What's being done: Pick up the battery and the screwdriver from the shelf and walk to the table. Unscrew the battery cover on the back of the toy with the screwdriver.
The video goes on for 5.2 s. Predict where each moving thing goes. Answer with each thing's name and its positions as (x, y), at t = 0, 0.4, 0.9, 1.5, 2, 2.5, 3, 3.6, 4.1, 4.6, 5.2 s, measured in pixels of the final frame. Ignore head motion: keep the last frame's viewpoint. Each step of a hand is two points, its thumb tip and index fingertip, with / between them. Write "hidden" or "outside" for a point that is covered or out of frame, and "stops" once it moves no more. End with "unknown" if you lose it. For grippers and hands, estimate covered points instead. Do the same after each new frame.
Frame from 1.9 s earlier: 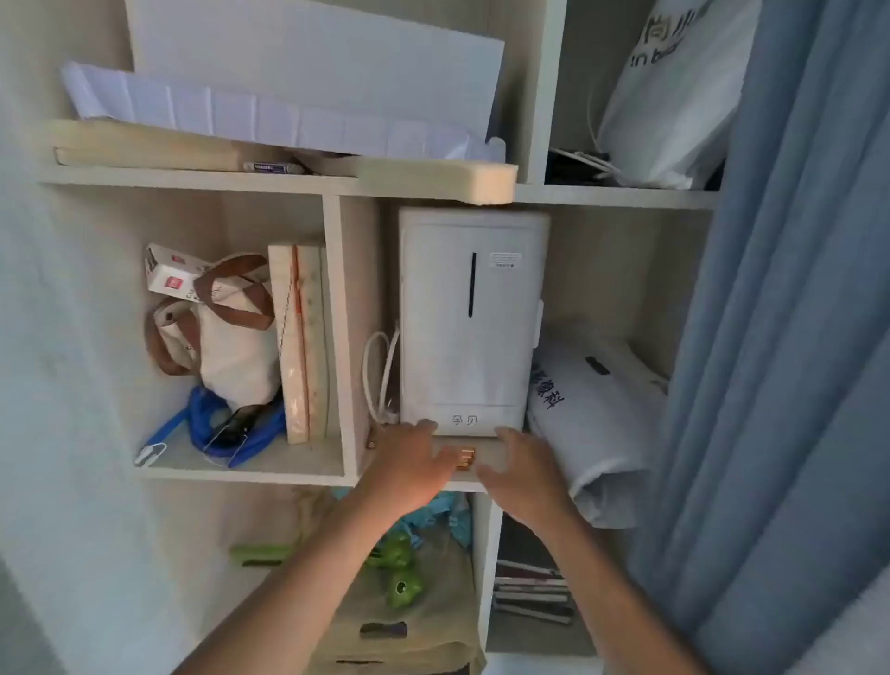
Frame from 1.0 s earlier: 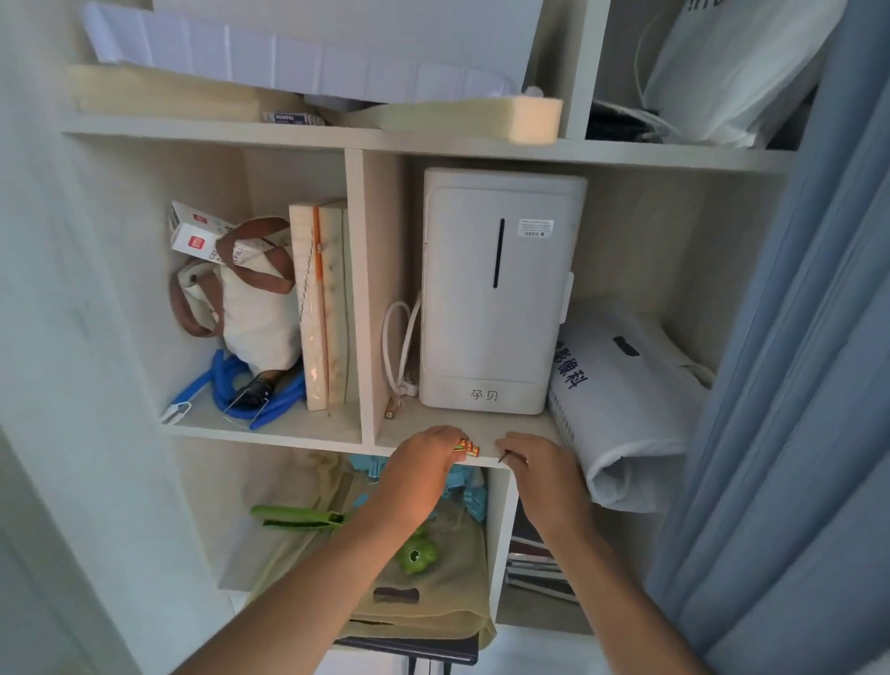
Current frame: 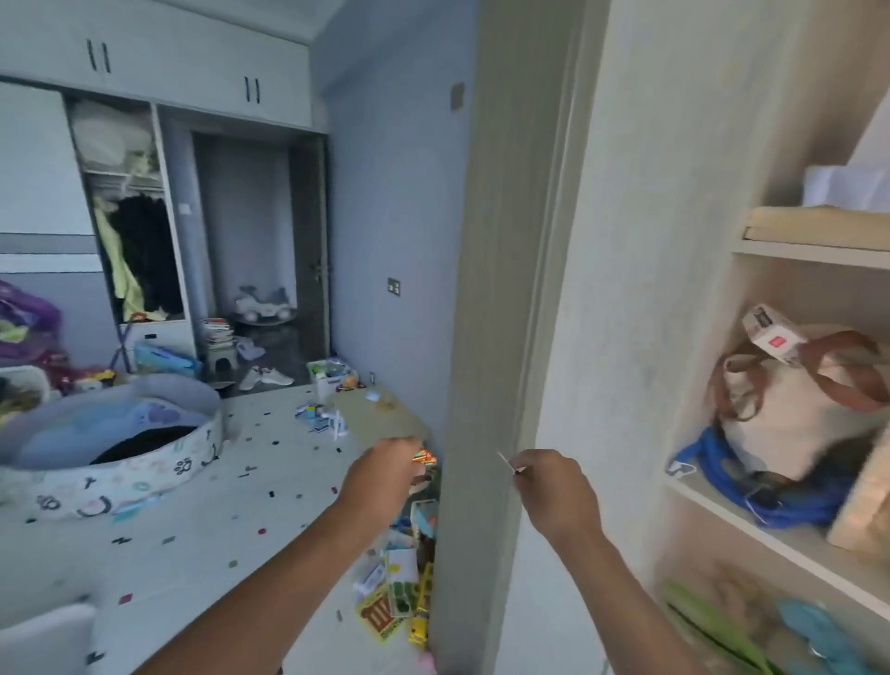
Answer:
small black-handled screwdriver: (510, 465) (336, 412) (298, 369) (301, 341) (318, 332) (329, 322) (347, 339) (364, 380) (372, 390) (375, 394) (372, 386)
orange AA battery: (426, 454) (260, 406) (245, 366) (268, 338) (295, 328) (315, 322) (337, 343) (359, 397) (362, 412) stops
orange AA battery: (426, 458) (261, 410) (245, 369) (268, 340) (295, 329) (314, 323) (336, 344) (358, 398) (360, 413) stops
orange AA battery: (424, 462) (258, 413) (243, 370) (266, 340) (293, 329) (312, 322) (335, 343) (357, 396) (358, 412) stops
left hand: (417, 462)/(410, 467) (252, 413)/(254, 412) (240, 368)/(240, 369) (265, 338)/(265, 338) (294, 326)/(294, 326) (312, 321)/(311, 323) (336, 340)/(338, 343) (355, 395)/(356, 396) (351, 412)/(363, 408) (355, 406)/(364, 405) (366, 391)/(375, 385)
right hand: (527, 481)/(513, 489) (342, 423)/(339, 428) (305, 372)/(296, 370) (303, 343)/(301, 341) (319, 333)/(318, 332) (328, 322)/(329, 322) (347, 339)/(347, 339) (361, 382)/(363, 380) (370, 392)/(371, 390) (373, 397)/(374, 394) (372, 388)/(372, 387)

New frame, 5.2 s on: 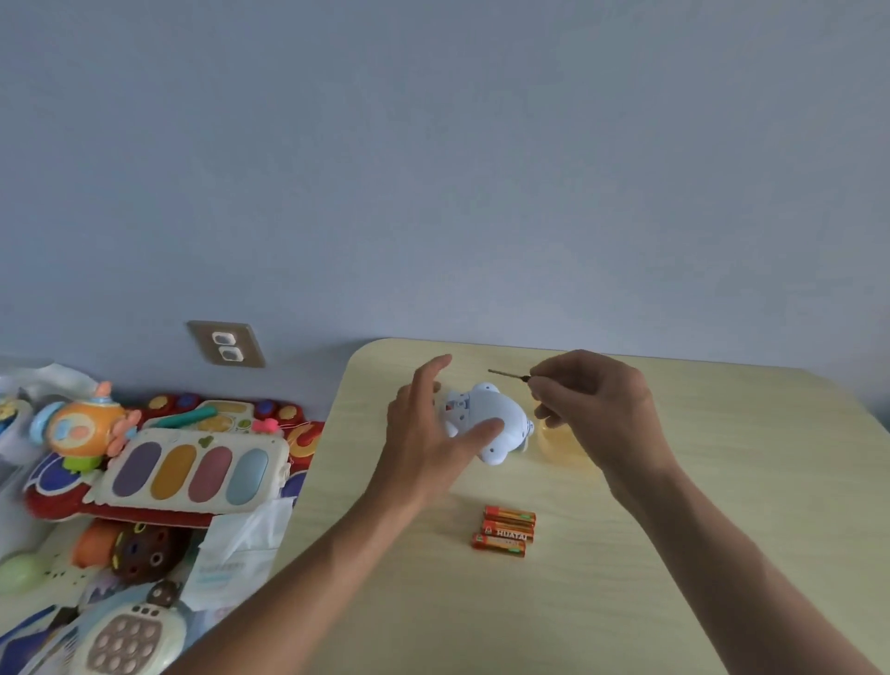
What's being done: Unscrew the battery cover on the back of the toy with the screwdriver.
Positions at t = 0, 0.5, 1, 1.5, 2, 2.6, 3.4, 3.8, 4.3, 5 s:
small black-handled screwdriver: (523, 377) (478, 385) (471, 374) (467, 374) (469, 371) (471, 374) (474, 377) (502, 375) (590, 516) (595, 526)
left hand: (503, 428)/(458, 359) (505, 423)/(472, 390) (504, 419)/(471, 388) (501, 419)/(473, 390) (499, 420)/(471, 386) (501, 418)/(469, 386) (502, 420)/(470, 387) (504, 428)/(477, 392) (512, 447)/(476, 393) (504, 439)/(468, 392)
right hand: (543, 386)/(535, 380) (490, 366)/(483, 380) (468, 360)/(466, 350) (465, 351)/(456, 328) (475, 356)/(464, 329) (469, 362)/(465, 339) (476, 365)/(483, 352) (509, 363)/(505, 330) (575, 497)/(560, 475) (510, 420)/(483, 406)

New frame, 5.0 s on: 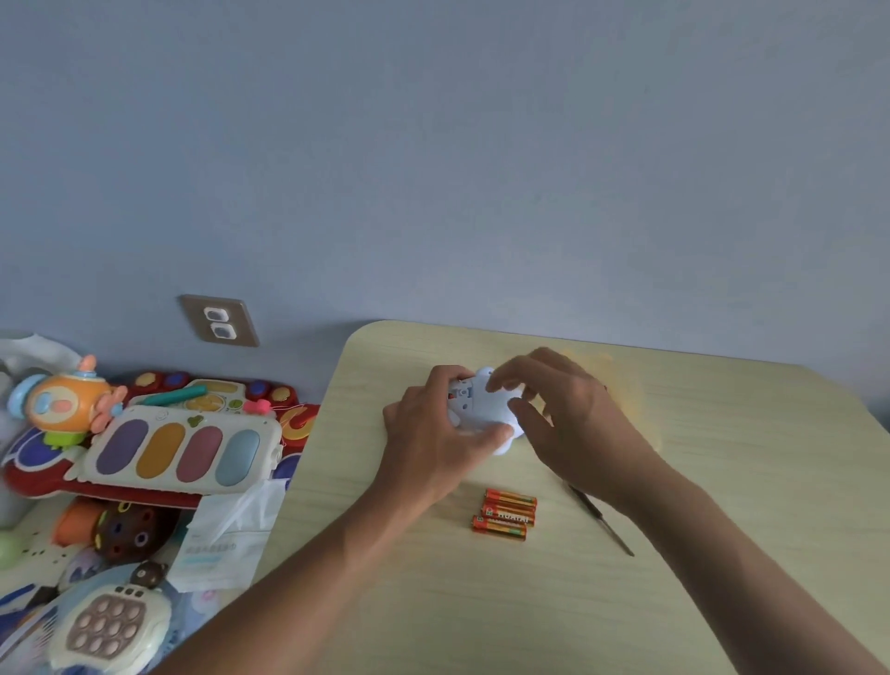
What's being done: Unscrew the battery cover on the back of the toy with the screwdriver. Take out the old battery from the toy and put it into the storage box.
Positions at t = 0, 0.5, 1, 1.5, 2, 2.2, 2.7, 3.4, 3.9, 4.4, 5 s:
light blue battery cover: (494, 404) (486, 401) (493, 394) (508, 387) (664, 483) (669, 503) (667, 515) stops
dark blue battery: hidden hidden hidden hidden (497, 395) (497, 395) (497, 395) (497, 395) (488, 394) (491, 398) (576, 405)
right hand: (516, 404)/(490, 389) (496, 392)/(458, 391) (475, 417)/(459, 387) (492, 405)/(477, 366) (634, 499)/(641, 467) (636, 516)/(649, 489) (600, 453)/(610, 431) (509, 385)/(470, 389) (498, 384)/(469, 388) (478, 397)/(475, 388) (573, 379)/(580, 376)

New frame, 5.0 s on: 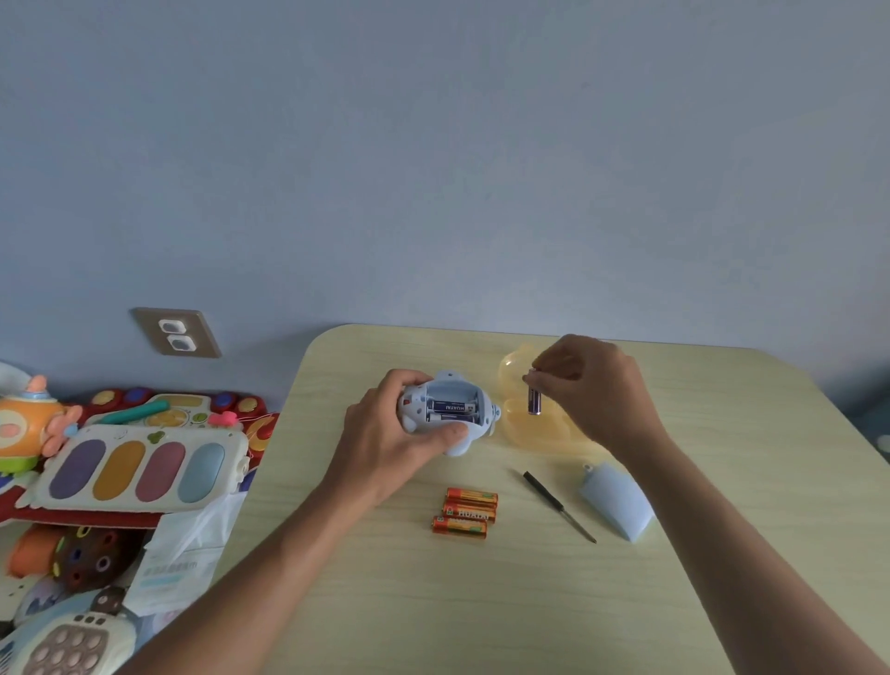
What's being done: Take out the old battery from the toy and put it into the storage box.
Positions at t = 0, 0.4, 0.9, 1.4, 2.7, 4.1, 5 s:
dark blue battery: (534, 399) (533, 439) hidden hidden hidden (553, 433) (553, 433)
dark blue battery: (451, 406) (451, 406) (451, 406) (451, 406) (452, 403) (540, 429) hidden
left hand: (464, 430)/(435, 385) (463, 430)/(431, 383) (461, 421)/(427, 382) (462, 428)/(459, 377) (469, 423)/(473, 382) (458, 427)/(451, 382) (458, 434)/(450, 381)
right hand: (530, 374)/(537, 371) (522, 416)/(534, 414) (446, 447)/(472, 367) (439, 453)/(462, 387) (449, 446)/(457, 387) (539, 403)/(547, 397) (465, 402)/(444, 405)

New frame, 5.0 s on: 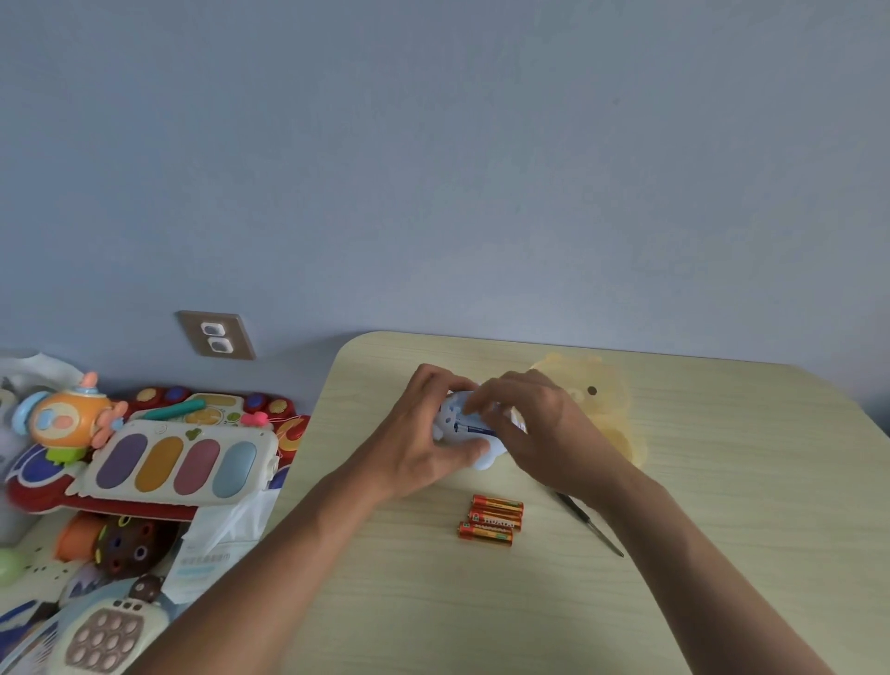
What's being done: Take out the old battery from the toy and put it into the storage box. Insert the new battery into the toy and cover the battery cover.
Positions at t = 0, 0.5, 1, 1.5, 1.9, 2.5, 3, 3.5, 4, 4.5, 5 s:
dark blue battery: (476, 430) (476, 430) (476, 430) (478, 430) (480, 429) (473, 427) (524, 403) (554, 448) (549, 444) (543, 439) (543, 439)
orange AA battery: (496, 504) (496, 504) (496, 504) (496, 504) (496, 504) (496, 504) (496, 504) (496, 504) (496, 504) (491, 497) (504, 455)
right hand: (491, 408)/(471, 411) (485, 425)/(459, 424) (488, 408)/(467, 418) (486, 430)/(467, 409) (506, 419)/(467, 429) (487, 422)/(455, 424) (527, 382)/(535, 377) (539, 428)/(548, 426) (515, 451)/(520, 447) (496, 488)/(483, 473) (512, 464)/(502, 442)

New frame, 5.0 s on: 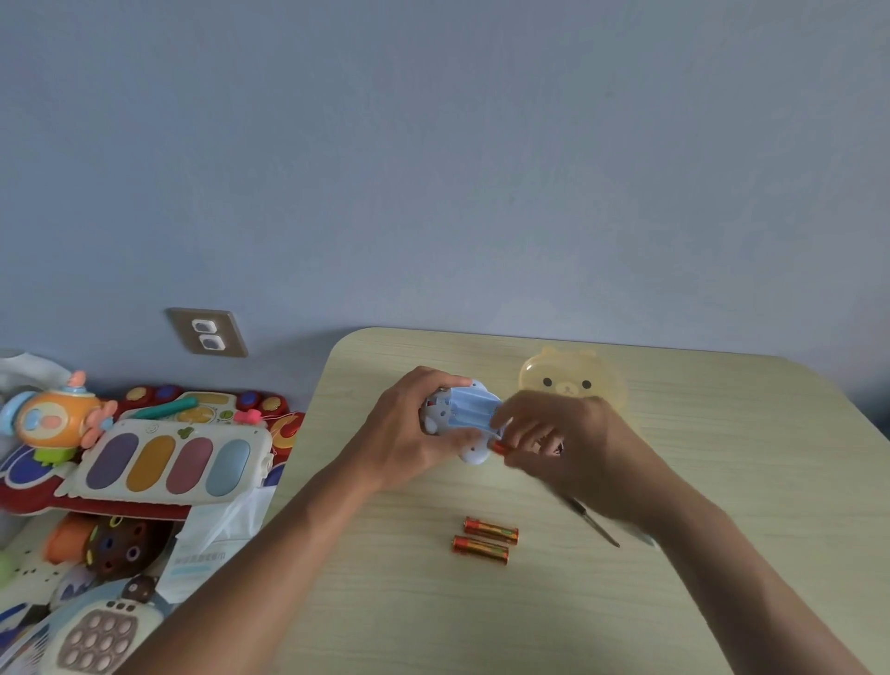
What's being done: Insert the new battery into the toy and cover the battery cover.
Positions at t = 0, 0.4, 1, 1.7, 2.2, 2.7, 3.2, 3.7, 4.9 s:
orange AA battery: (501, 448) (481, 385) (481, 400) (472, 402) stops
orange AA battery: (491, 530) (491, 530) (491, 530) (491, 530) (491, 530) (481, 521) (514, 428) (477, 412) (472, 417)
right hand: (509, 457)/(498, 435) (484, 397)/(477, 386) (469, 398)/(463, 394) (477, 410)/(460, 397) (482, 518)/(464, 504) (472, 514)/(448, 492) (514, 419)/(498, 404) (494, 420)/(496, 411) (494, 423)/(486, 406)

